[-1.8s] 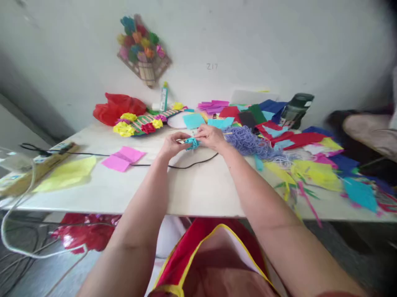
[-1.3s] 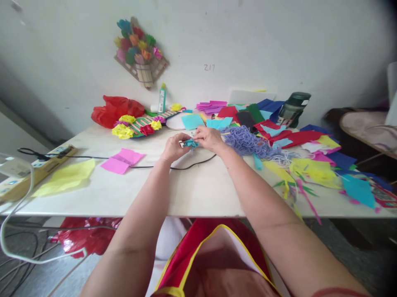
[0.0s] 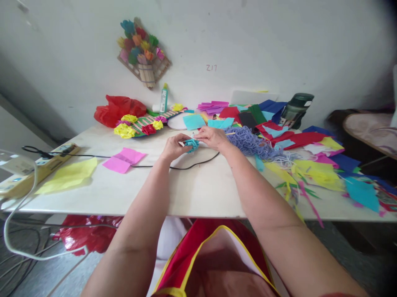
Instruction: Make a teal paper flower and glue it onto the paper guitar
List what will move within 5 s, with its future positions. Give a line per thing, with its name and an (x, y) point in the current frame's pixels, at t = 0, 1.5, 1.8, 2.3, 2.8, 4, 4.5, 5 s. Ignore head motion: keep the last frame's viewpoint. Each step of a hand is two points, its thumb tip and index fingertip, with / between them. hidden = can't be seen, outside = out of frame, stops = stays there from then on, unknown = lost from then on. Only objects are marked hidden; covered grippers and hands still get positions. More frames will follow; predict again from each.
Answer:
teal paper flower: (192, 144) (189, 145) (189, 145) (184, 141) stops
white hot glue gun: hidden hidden hidden (195, 145) (198, 142) (204, 132) stops
left hand: (191, 147)/(191, 141) (186, 138)/(187, 141) (186, 137)/(186, 143) (181, 134)/(181, 139) (178, 134)/(180, 137) (180, 136)/(181, 140) stops
right hand: (197, 139)/(193, 138) (196, 137)/(192, 139) (196, 137)/(191, 138) (202, 141)/(201, 138) (206, 146)/(204, 138) (203, 143)/(203, 140) (203, 143)/(203, 140) (201, 142)/(201, 137)

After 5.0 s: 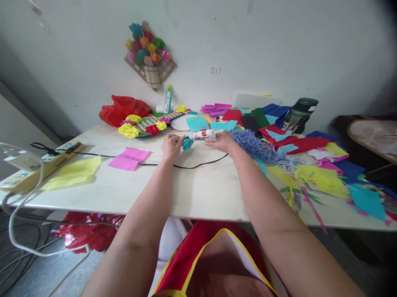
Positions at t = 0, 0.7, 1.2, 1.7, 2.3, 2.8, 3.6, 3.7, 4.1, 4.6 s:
teal paper flower: (187, 144) (186, 143) (175, 135) (185, 141) (189, 142) (191, 146) stops
white hot glue gun: (206, 135) (208, 131) (204, 140) (197, 152) (200, 154) stops
left hand: (183, 136)/(183, 142) (182, 135)/(182, 142) (169, 129)/(172, 138) (183, 134)/(182, 140) (187, 134)/(186, 139) (190, 138)/(189, 143) (189, 138)/(189, 142) (189, 141)/(189, 139) (191, 146)/(190, 138) (191, 145)/(190, 138)
right hand: (204, 144)/(205, 138) (206, 141)/(206, 137) (208, 146)/(205, 140) (203, 151)/(198, 145) (200, 137)/(196, 132) (196, 140)/(193, 137) (199, 141)/(194, 140) (199, 141)/(194, 139) (199, 140)/(193, 139) (198, 138)/(197, 138)

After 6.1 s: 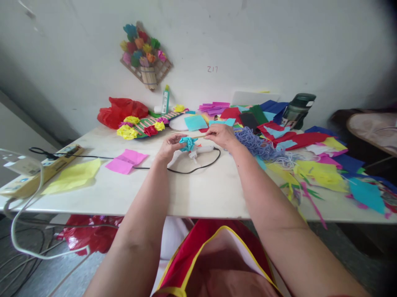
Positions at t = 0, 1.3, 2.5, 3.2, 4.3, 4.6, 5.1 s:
thin wooden stick: (200, 137) (202, 136) (200, 137) (204, 134) (199, 122) (199, 122) (195, 126)
left hand: (186, 145)/(186, 136) (188, 145)/(188, 137) (187, 145)/(187, 135) (185, 143)/(185, 135) (193, 145)/(192, 138) (193, 145)/(191, 140) (188, 135)/(190, 143)
right hand: (205, 136)/(205, 136) (206, 137)/(208, 137) (203, 138)/(206, 140) (208, 135)/(210, 137) (199, 135)/(201, 138) (200, 134)/(203, 138) (197, 137)/(199, 141)

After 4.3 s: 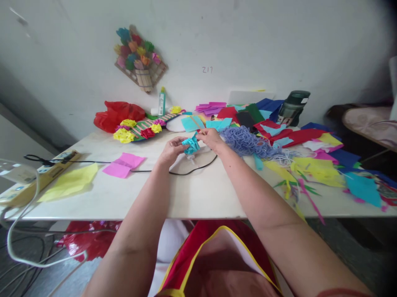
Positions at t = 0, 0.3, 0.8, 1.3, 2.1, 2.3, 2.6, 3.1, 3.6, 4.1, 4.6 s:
teal paper flower: (191, 145) (192, 147) (191, 150) (190, 153) (189, 152) (189, 152) stops
thin wooden stick: (195, 123) (195, 123) (191, 127) (187, 132) (187, 133) (186, 131) (185, 135) (183, 138) stops
left hand: (189, 146)/(188, 140) (190, 146)/(188, 141) (185, 136)/(187, 144) (188, 144)/(186, 147) (188, 144)/(185, 149) (187, 143)/(184, 148) (187, 143)/(185, 148) (188, 143)/(187, 147) (189, 144)/(187, 148) (188, 144)/(187, 147) (187, 143)/(187, 144)
right hand: (196, 136)/(197, 139) (197, 135)/(199, 139) (193, 138)/(196, 142) (190, 141)/(194, 144) (189, 142)/(196, 145) (189, 137)/(193, 144) (192, 136)/(194, 142) (189, 139)/(190, 144) (188, 140)/(188, 143) (187, 139)/(189, 144) (189, 140)/(185, 142)

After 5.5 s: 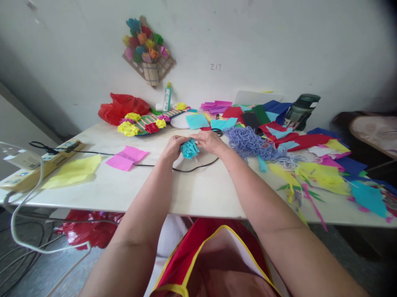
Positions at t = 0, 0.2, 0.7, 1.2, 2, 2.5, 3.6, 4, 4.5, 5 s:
thin wooden stick: (188, 137) (188, 137) (189, 137) (190, 137) (191, 138) (192, 139) (194, 138) stops
right hand: (196, 139)/(188, 138) (194, 138)/(189, 138) (194, 138)/(192, 140) (194, 138)/(192, 139) (193, 141)/(194, 141) (194, 140)/(195, 144) (195, 140)/(193, 141) stops

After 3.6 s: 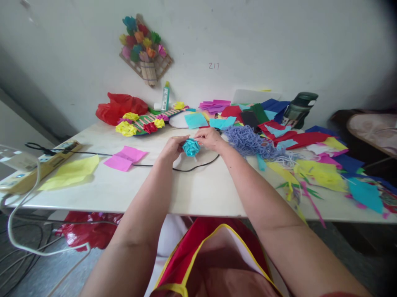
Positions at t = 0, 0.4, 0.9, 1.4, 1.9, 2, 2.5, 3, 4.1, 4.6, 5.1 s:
teal paper flower: (191, 148) (191, 148) (192, 147) (192, 146) (191, 146) (191, 146) (191, 146) (193, 142) (192, 142) (189, 137) (186, 137)

